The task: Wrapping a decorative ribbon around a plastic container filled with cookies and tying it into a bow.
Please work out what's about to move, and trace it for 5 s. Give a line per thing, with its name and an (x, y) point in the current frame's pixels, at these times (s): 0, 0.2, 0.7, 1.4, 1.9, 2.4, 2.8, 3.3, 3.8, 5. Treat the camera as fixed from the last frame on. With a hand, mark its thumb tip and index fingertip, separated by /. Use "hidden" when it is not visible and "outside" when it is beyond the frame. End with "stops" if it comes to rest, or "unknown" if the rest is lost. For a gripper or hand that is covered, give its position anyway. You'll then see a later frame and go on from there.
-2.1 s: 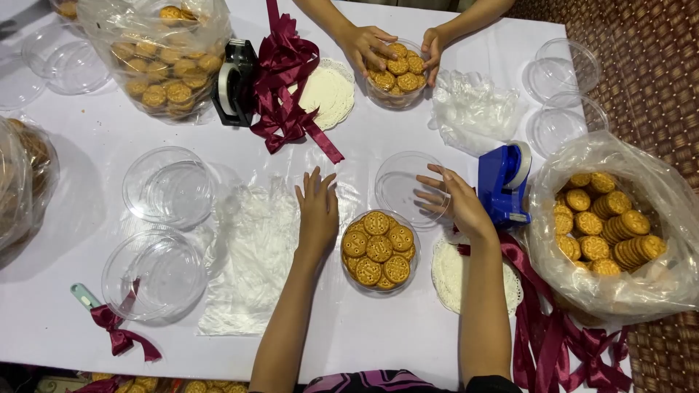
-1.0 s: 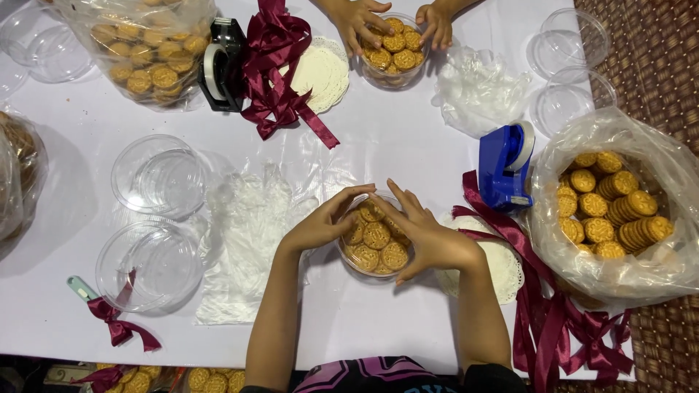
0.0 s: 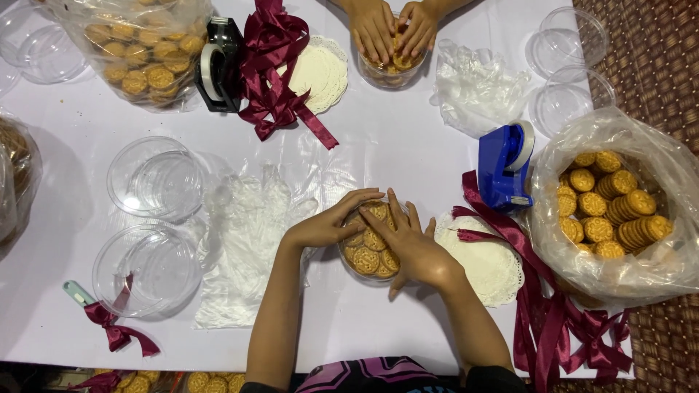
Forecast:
clear round plastic lid: (375, 235) (374, 235) (374, 230) (374, 222) (377, 220) stops
clear round container filled with cookies: (375, 239) (374, 240) (374, 233) (373, 225) stops
strip of clear tape: hidden hidden hidden hidden hidden hidden hidden hidden (522, 199) (518, 213)
left hand: (361, 229)/(383, 196) (362, 230)/(382, 196) (360, 216)/(372, 183) (360, 197)/(376, 182) (359, 199)/(375, 179) (356, 196)/(369, 178) stops
right hand: (395, 303)/(364, 213) (381, 299)/(363, 215) (383, 284)/(364, 209) (379, 280)/(368, 198) (378, 267)/(378, 188) (520, 199)/(517, 192) (526, 195)/(523, 193) (523, 190)/(520, 192) (527, 189)/(525, 193) (523, 223)/(518, 226)

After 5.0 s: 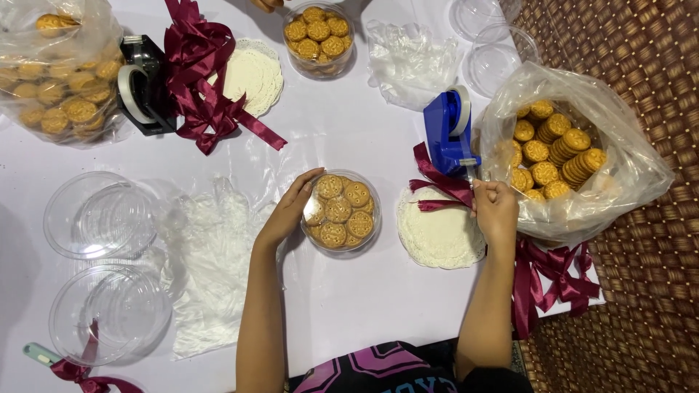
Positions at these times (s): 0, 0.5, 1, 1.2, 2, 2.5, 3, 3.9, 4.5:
strip of clear tape: (472, 175) (469, 179) (470, 178) (472, 177) (379, 256) (356, 257) stops
left hand: (310, 185)/(323, 169) (310, 184)/(323, 168) (310, 186)/(322, 170) (310, 186)/(322, 169) (313, 188)/(322, 169) (350, 265)/(352, 196) (350, 273)/(357, 220) stops
right hand: (478, 183)/(475, 187) (471, 187)/(470, 193) (474, 185)/(475, 191) (474, 185)/(476, 192) (386, 262)/(384, 256) (361, 262)/(364, 260) stops

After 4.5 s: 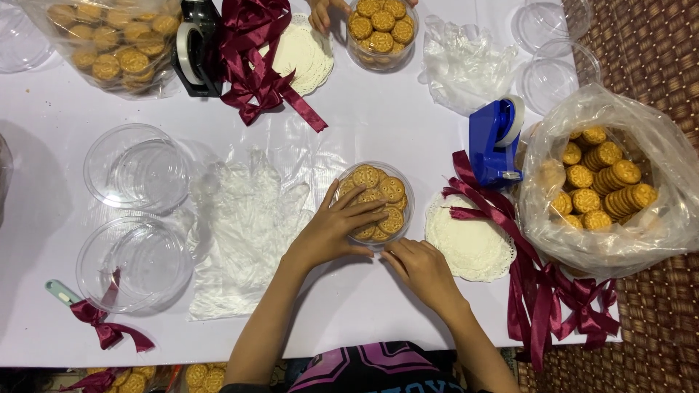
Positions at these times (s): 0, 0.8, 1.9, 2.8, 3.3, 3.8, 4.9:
clear round plastic lid: (371, 202) (372, 201) (372, 201) (371, 202) (366, 190) (362, 188) (367, 180)
clear round container filled with cookies: (371, 205) (372, 204) (373, 204) (371, 206) (366, 194) (362, 191) (368, 183)
left hand: (374, 262)/(388, 215) (373, 250)/(386, 216) (371, 249)/(386, 216) (367, 251)/(384, 217) (359, 236)/(378, 206) (335, 220)/(366, 197) (353, 166)/(347, 141)
right hand: (385, 256)/(385, 253) (393, 247)/(394, 245) (393, 249)/(396, 249) (411, 236)/(424, 203) (378, 235)/(381, 190) (360, 235)/(375, 194) (510, 167)/(507, 170)

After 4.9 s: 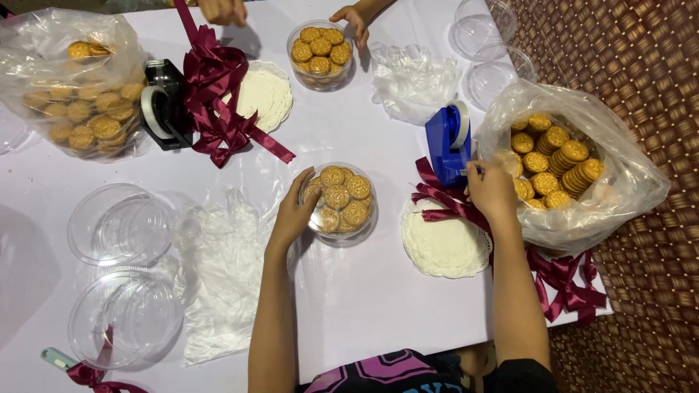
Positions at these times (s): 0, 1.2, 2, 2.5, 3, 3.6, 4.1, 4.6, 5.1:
strip of clear tape: (465, 171) (473, 187) (472, 191) (475, 194) (418, 227) (334, 246) (330, 245) (330, 241) (335, 241)
left hand: (320, 189)/(312, 168) (319, 188)/(311, 167) (319, 189)/(311, 168) (320, 190)/(312, 169) (315, 186)/(311, 164) (315, 245)/(301, 177) (324, 252)/(307, 174) (325, 248)/(322, 181) (325, 246)/(327, 188)
right hand: (468, 166)/(467, 169) (477, 195)/(473, 200) (474, 200)/(473, 205) (479, 204)/(479, 209) (419, 235)/(419, 230) (343, 253)/(342, 249) (339, 248)/(339, 246) (337, 247)/(339, 247) (343, 248)/(347, 247)

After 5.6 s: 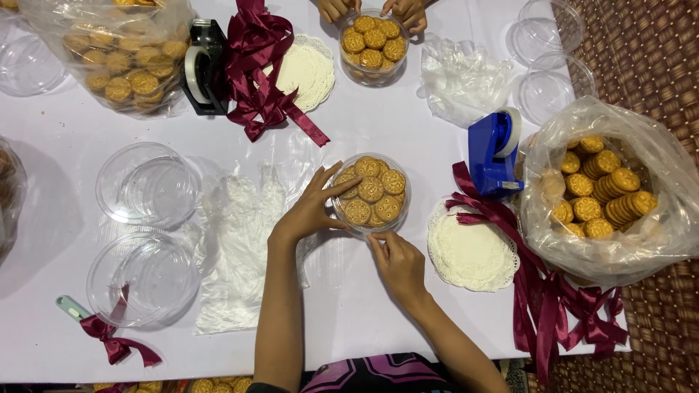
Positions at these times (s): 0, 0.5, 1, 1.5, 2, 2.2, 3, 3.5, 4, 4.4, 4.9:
strip of clear tape: hidden hidden hidden hidden hidden hidden hidden hidden (507, 185) (513, 195) (508, 208)
left hand: (350, 235)/(363, 178) (353, 236)/(364, 177) (386, 208)/(389, 182) (385, 208)/(388, 183) (383, 209)/(386, 186) (381, 210)/(385, 188) (359, 183)/(339, 171) (357, 171)/(351, 164) stops
right hand: (372, 240)/(376, 242) (378, 237)/(383, 239) (382, 238)/(384, 240) (382, 236)/(387, 237) (384, 232)/(406, 232) (397, 227)/(417, 185) (378, 236)/(390, 210) (518, 186)/(514, 185) (516, 177)/(517, 182) (519, 202)/(516, 205) (512, 217)/(508, 222)

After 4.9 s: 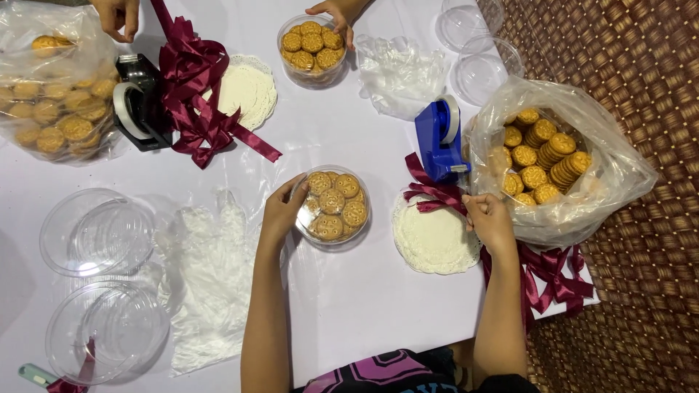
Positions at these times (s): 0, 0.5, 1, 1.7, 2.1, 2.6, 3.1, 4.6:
strip of clear tape: (463, 189) (465, 189) (439, 208) (326, 249) (325, 252) (331, 250) (334, 248) hidden
left hand: (308, 181)/(304, 174) (309, 182)/(304, 174) (305, 183)/(305, 172) (311, 251)/(300, 179) (315, 261)/(303, 179) (325, 257)/(316, 178) (322, 256)/(325, 189) (322, 254)/(326, 192)
right hand: (467, 196)/(466, 202) (469, 197)/(470, 202) (442, 218)/(440, 213) (337, 257)/(336, 254) (337, 257)/(336, 254) (339, 254)/(339, 251) (345, 254)/(348, 252) (362, 233)/(382, 220)

